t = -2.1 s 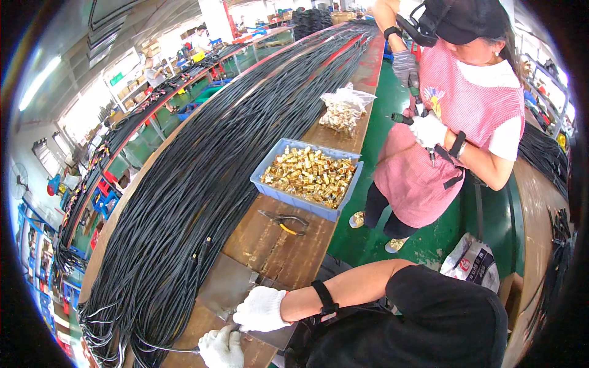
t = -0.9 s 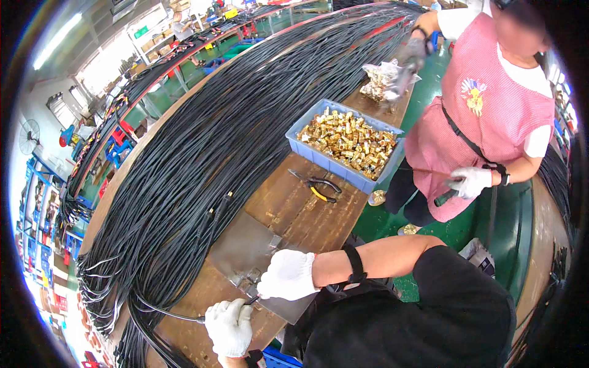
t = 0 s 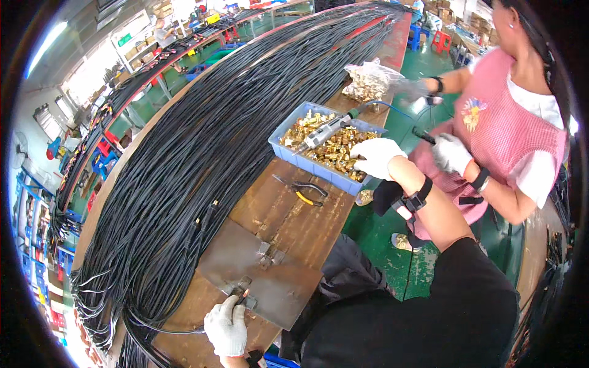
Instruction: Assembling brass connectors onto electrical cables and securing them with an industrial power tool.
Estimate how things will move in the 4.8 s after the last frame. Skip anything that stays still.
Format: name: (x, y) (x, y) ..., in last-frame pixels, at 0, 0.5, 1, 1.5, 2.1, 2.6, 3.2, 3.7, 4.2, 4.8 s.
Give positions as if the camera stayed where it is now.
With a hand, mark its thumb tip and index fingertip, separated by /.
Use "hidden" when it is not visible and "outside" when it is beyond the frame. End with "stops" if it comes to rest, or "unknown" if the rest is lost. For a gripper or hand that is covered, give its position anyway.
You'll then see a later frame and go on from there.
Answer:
black cable with plug sleeve: (189, 331) (190, 342) (188, 345) (186, 344) (190, 345) (192, 345) (195, 341) (193, 341) (187, 342) (187, 342)
brass connector: hidden (286, 243) (257, 278) (236, 288) (236, 293) (235, 295) (235, 292) (241, 293) (236, 292) (235, 291)
left hand: (241, 309)/(234, 301) (237, 315)/(233, 308) (233, 316)/(226, 299) (232, 317)/(224, 295) (236, 315)/(229, 295) (235, 307)/(232, 301) (239, 302)/(235, 296) (237, 308)/(232, 301) (235, 305)/(230, 298) (231, 303)/(227, 296)
right hand: (359, 164)/(355, 155) (295, 239)/(287, 242) (254, 269)/(245, 275) (244, 281)/(233, 279) (240, 289)/(234, 286) (242, 289)/(236, 287) (239, 288)/(239, 283) (341, 223)/(337, 219) (346, 119)/(345, 128) (320, 117)/(319, 127)

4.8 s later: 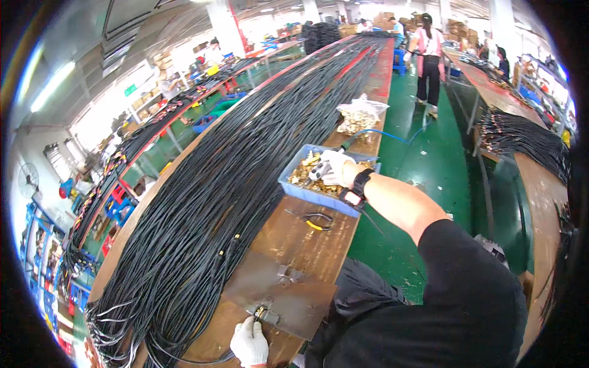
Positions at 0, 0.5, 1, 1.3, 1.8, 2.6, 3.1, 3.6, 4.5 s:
black cable with plug sleeve: (214, 362) (254, 322) hidden hidden hidden hidden (251, 325) (219, 360) (220, 360)
pneumatic screwdriver with blue hose: (326, 166) (348, 150) (247, 267) (195, 318) (217, 293) (203, 285) (191, 278) (255, 247) (224, 290)
left hand: (257, 323)/(253, 318) (257, 324)/(253, 319) (257, 324)/(252, 320) (253, 324)/(245, 322) (254, 324)/(250, 322) (248, 333)/(242, 330) (257, 322)/(252, 318) (262, 321)/(259, 317) (263, 320)/(260, 316)
right hand: (322, 154)/(322, 162) (342, 142)/(337, 140) (240, 274)/(225, 264) (213, 340)/(197, 327) (222, 317)/(206, 301) outside (191, 315)/(170, 290) (257, 244)/(251, 229) (227, 307)/(219, 296)

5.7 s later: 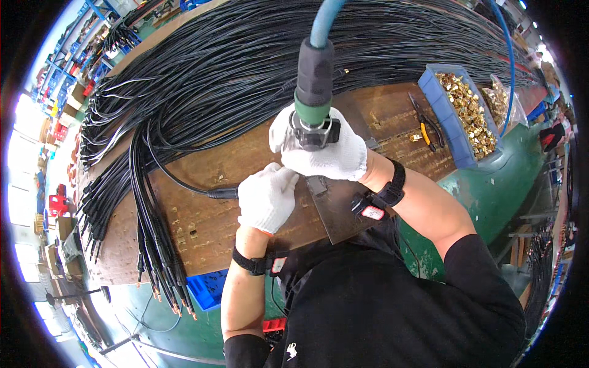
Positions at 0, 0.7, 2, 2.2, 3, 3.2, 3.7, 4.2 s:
black cable with plug sleeve: (206, 192) (200, 193) (221, 187) (252, 146) (219, 162) (220, 165) (217, 168) (222, 176)
brass connector: hidden (301, 174) (346, 142) (353, 137) (329, 165) (319, 176) (313, 188) (313, 189)
pneumatic screwdriver with blue hose: (313, 129) (474, 96) (491, 110) stops
left hand: (293, 177)/(293, 173) (290, 185)/(290, 171) (299, 189)/(296, 174) (264, 175)/(247, 137) (283, 187)/(279, 163) (281, 185)/(276, 166) (306, 197)/(278, 173) (313, 203)/(303, 170)
right hand: (282, 161)/(279, 143) (464, 70)/(470, 79) (320, 167)/(313, 165) (357, 134)/(346, 135) (335, 177)/(329, 158) (332, 189)/(329, 169) (326, 198)/(327, 180) (327, 195)/(325, 181)

